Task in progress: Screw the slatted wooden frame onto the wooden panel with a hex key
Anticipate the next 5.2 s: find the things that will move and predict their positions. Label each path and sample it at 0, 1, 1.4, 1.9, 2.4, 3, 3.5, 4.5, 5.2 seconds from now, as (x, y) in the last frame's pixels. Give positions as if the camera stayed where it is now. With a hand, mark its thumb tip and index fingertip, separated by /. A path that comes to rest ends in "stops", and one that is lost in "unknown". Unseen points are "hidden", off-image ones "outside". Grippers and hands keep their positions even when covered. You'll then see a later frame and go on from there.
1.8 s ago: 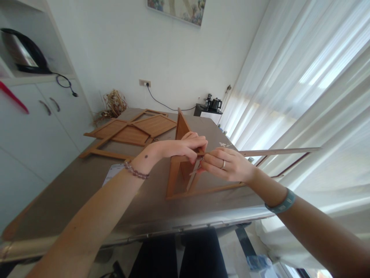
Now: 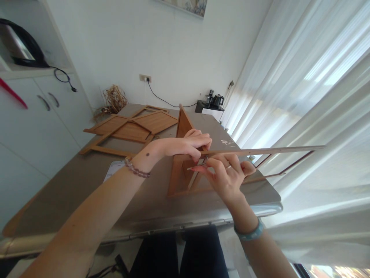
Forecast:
small metal hex key: (198, 165) (218, 152) (214, 160) (207, 164) (197, 158) (208, 155) (210, 163) (210, 152) (209, 163)
right hand: (197, 162)/(210, 166) (208, 153)/(226, 133) (222, 159)/(223, 157) (202, 168)/(207, 180) (202, 157)/(214, 171) (212, 152)/(212, 143) (215, 166)/(213, 168) (209, 147)/(211, 145) (212, 166)/(215, 172)

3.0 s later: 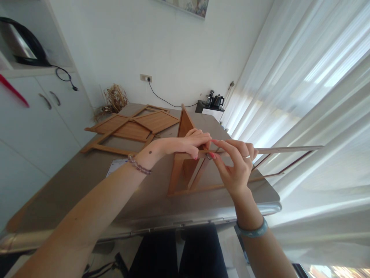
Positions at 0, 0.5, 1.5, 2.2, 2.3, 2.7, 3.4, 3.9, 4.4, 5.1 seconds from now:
small metal hex key: (208, 154) (211, 162) (210, 150) (210, 162) (208, 162) (211, 153) (212, 156) (207, 162) (207, 162) (200, 165)
long slatted wooden frame: (258, 158) (253, 159) (252, 159) (252, 159) (253, 159) (252, 156) (269, 152) (253, 159) stops
right hand: (213, 151)/(213, 142) (215, 165)/(213, 167) (210, 146)/(212, 144) (213, 165)/(215, 171) (204, 167)/(211, 176) (202, 157)/(212, 170) (214, 151)/(225, 149) (202, 164)/(209, 178) (205, 170)/(206, 168) (213, 167)/(204, 164)

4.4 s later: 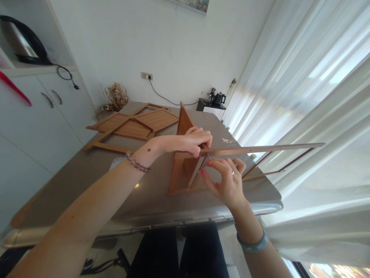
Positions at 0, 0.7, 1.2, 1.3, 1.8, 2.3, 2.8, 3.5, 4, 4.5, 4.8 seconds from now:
small metal hex key: (207, 161) (200, 163) (212, 154) (213, 154) (214, 156) (209, 159) (206, 159) (197, 160) (222, 152) (223, 151) (211, 159)
long slatted wooden frame: (254, 158) (253, 157) (259, 159) (262, 159) (274, 157) (256, 159) (255, 159) (259, 159) (255, 159) (256, 153) (271, 156)
right hand: (205, 168)/(207, 166) (213, 165)/(204, 162) (206, 158)/(209, 142) (209, 158)/(213, 142) (218, 154)/(225, 154) (208, 161)/(212, 176) (204, 160)/(213, 165) (203, 159)/(215, 164) (215, 152)/(208, 167) (216, 154)/(234, 152) (214, 155)/(227, 160)

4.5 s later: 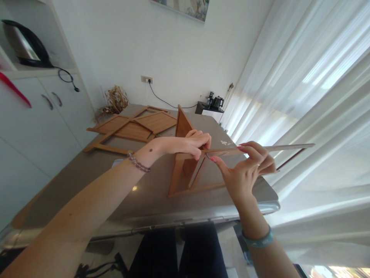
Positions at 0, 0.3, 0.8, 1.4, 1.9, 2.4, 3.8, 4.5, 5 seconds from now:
small metal hex key: (221, 151) (209, 159) (207, 158) (196, 162) (202, 166) (203, 152) (206, 159) (207, 157) (197, 164)
long slatted wooden frame: (251, 153) (265, 155) (249, 157) (247, 157) (258, 153) (256, 153) (248, 157) stops
right hand: (214, 154)/(232, 152) (213, 155)/(225, 160) (208, 158)/(212, 170) (206, 156)/(207, 169) (206, 159)/(214, 162) (207, 155)/(215, 163) (210, 158)/(214, 173) (207, 160)/(210, 163) (208, 156)/(193, 164)

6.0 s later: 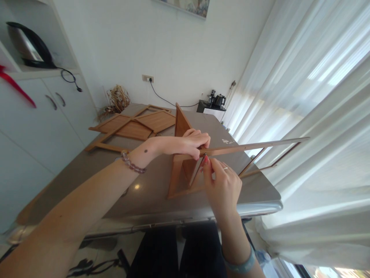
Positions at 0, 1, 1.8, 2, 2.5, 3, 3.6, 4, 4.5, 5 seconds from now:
small metal hex key: (204, 159) (204, 158) hidden hidden hidden hidden hidden hidden hidden (201, 152)
long slatted wooden frame: (247, 156) (248, 156) (251, 151) (253, 152) (253, 153) (249, 152) (247, 151) (251, 152) (257, 149) (253, 154)
wooden panel: (182, 131) (181, 129) (188, 124) (189, 124) (189, 125) (187, 126) stops
right hand: (207, 160)/(206, 173) (206, 158)/(207, 166) (207, 159)/(206, 168) (206, 159)/(205, 168) (206, 159)/(204, 171) (204, 159)/(201, 169) (206, 161)/(201, 158) (212, 168)/(203, 157) (209, 167)/(206, 167) (202, 153)/(210, 161)

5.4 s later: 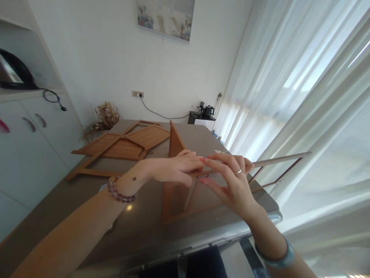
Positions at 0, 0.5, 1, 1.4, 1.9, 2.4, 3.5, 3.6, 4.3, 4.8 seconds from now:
small metal hex key: (201, 177) (200, 183) (189, 191) (186, 187) (186, 186) (206, 175) (199, 182) (199, 182) (198, 183) (211, 191)
long slatted wooden frame: (253, 171) (245, 175) (245, 175) (247, 173) (247, 174) (248, 174) (246, 176) stops
left hand: (193, 183)/(198, 180) (191, 182)/(191, 176) (190, 184)/(191, 176) (190, 182)/(189, 175) (191, 181)/(190, 175) (196, 182)/(189, 177) (195, 182)/(190, 175) stops
right hand: (202, 177)/(205, 163) (202, 187)/(206, 196) (194, 185)/(202, 188) (192, 183)/(206, 186) (192, 184)/(207, 186) (201, 175)/(209, 175) (193, 186)/(182, 204) (194, 186)/(184, 210) (196, 187)/(200, 207) (207, 191)/(201, 192)

